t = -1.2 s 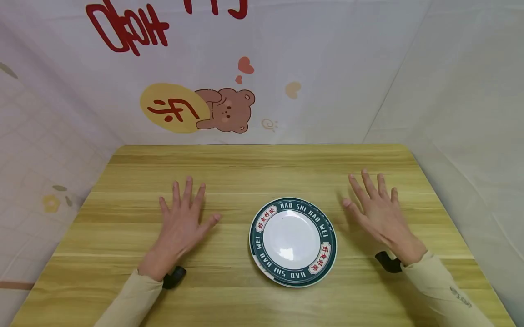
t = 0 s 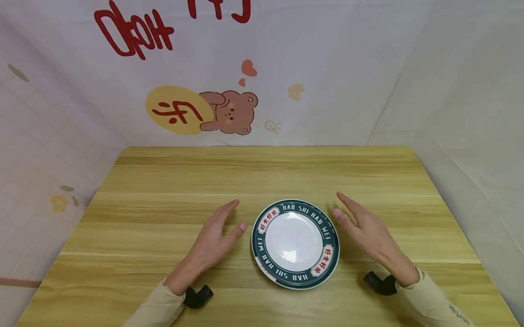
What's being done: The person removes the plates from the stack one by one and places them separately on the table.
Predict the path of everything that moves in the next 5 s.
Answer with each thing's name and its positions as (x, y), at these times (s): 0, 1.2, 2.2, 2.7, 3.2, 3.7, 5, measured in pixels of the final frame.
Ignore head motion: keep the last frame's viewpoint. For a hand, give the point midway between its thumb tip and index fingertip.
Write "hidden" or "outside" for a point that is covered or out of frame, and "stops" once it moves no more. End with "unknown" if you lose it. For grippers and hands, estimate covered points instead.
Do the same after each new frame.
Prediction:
small green-rimmed plate with white lettering: (295, 241) (295, 241) (294, 240) (295, 241) (298, 240) (303, 241) (313, 234)
left hand: (241, 212) (256, 228) (258, 232) stops
right hand: (339, 203) (329, 220) (325, 225) (326, 226) (331, 228) (336, 225) (348, 222)

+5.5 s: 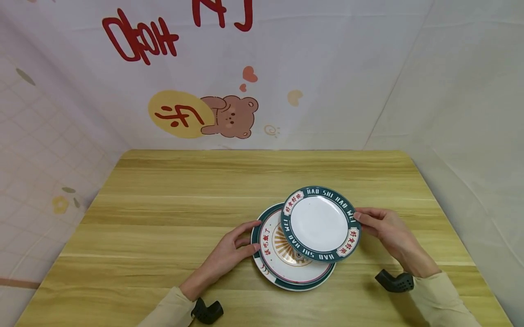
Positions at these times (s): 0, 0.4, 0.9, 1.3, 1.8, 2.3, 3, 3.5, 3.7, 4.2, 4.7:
small green-rimmed plate with white lettering: (320, 224) (332, 214) (346, 203) (356, 195) (365, 186) (368, 185) (366, 189) (363, 188) stops
right hand: (355, 214) (370, 207) (384, 197) (393, 189) (401, 183) (403, 182) (399, 183) (395, 182) stops

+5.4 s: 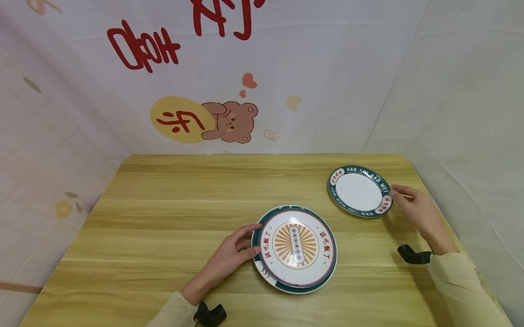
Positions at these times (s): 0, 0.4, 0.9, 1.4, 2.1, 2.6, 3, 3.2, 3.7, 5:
right hand: (395, 190) (382, 195) (364, 205) (345, 219) (330, 229) (328, 233) (328, 233) (329, 233) (329, 233) (335, 232)

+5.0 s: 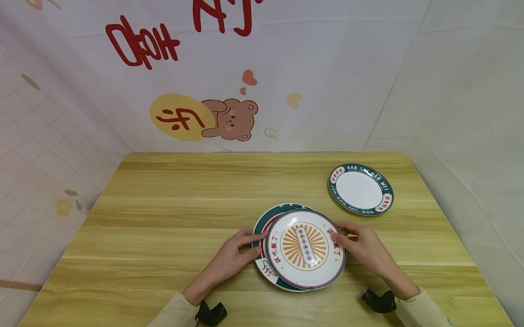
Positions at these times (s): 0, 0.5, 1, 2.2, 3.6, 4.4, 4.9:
white plate with orange sunburst: (305, 248) (306, 248) (308, 246) (328, 251) (366, 255) (376, 255) (381, 256)
left hand: (265, 243) (265, 242) (263, 241) (260, 235) stops
right hand: (335, 231) (338, 234) (343, 236) (362, 240) (403, 245) (415, 247) (420, 249)

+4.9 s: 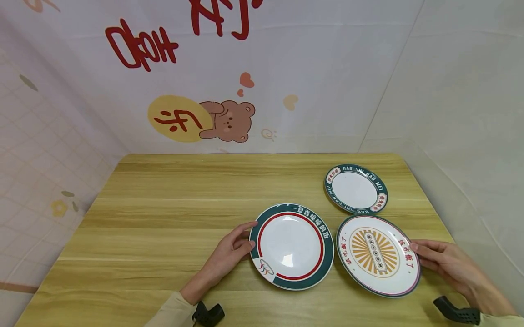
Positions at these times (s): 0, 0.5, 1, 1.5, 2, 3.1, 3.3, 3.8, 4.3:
right hand: (414, 247) (417, 250) (419, 251) (414, 251) (416, 245) (366, 228) (353, 229) (331, 231) (327, 231)

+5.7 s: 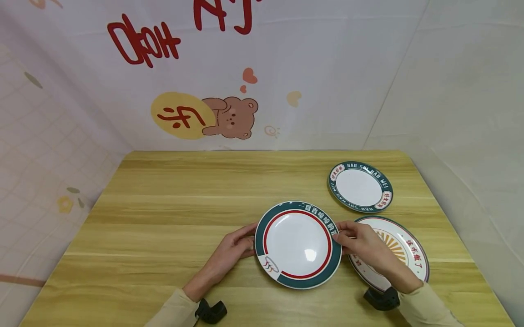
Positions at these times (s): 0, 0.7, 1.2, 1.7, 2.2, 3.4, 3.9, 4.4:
large green-rimmed plate with red ring: (298, 244) (306, 242) (311, 234) (309, 218) (304, 202) (296, 181) (293, 178) (292, 178)
right hand: (334, 232) (344, 230) (350, 225) (349, 210) (343, 197) (331, 177) (329, 173) (325, 173)

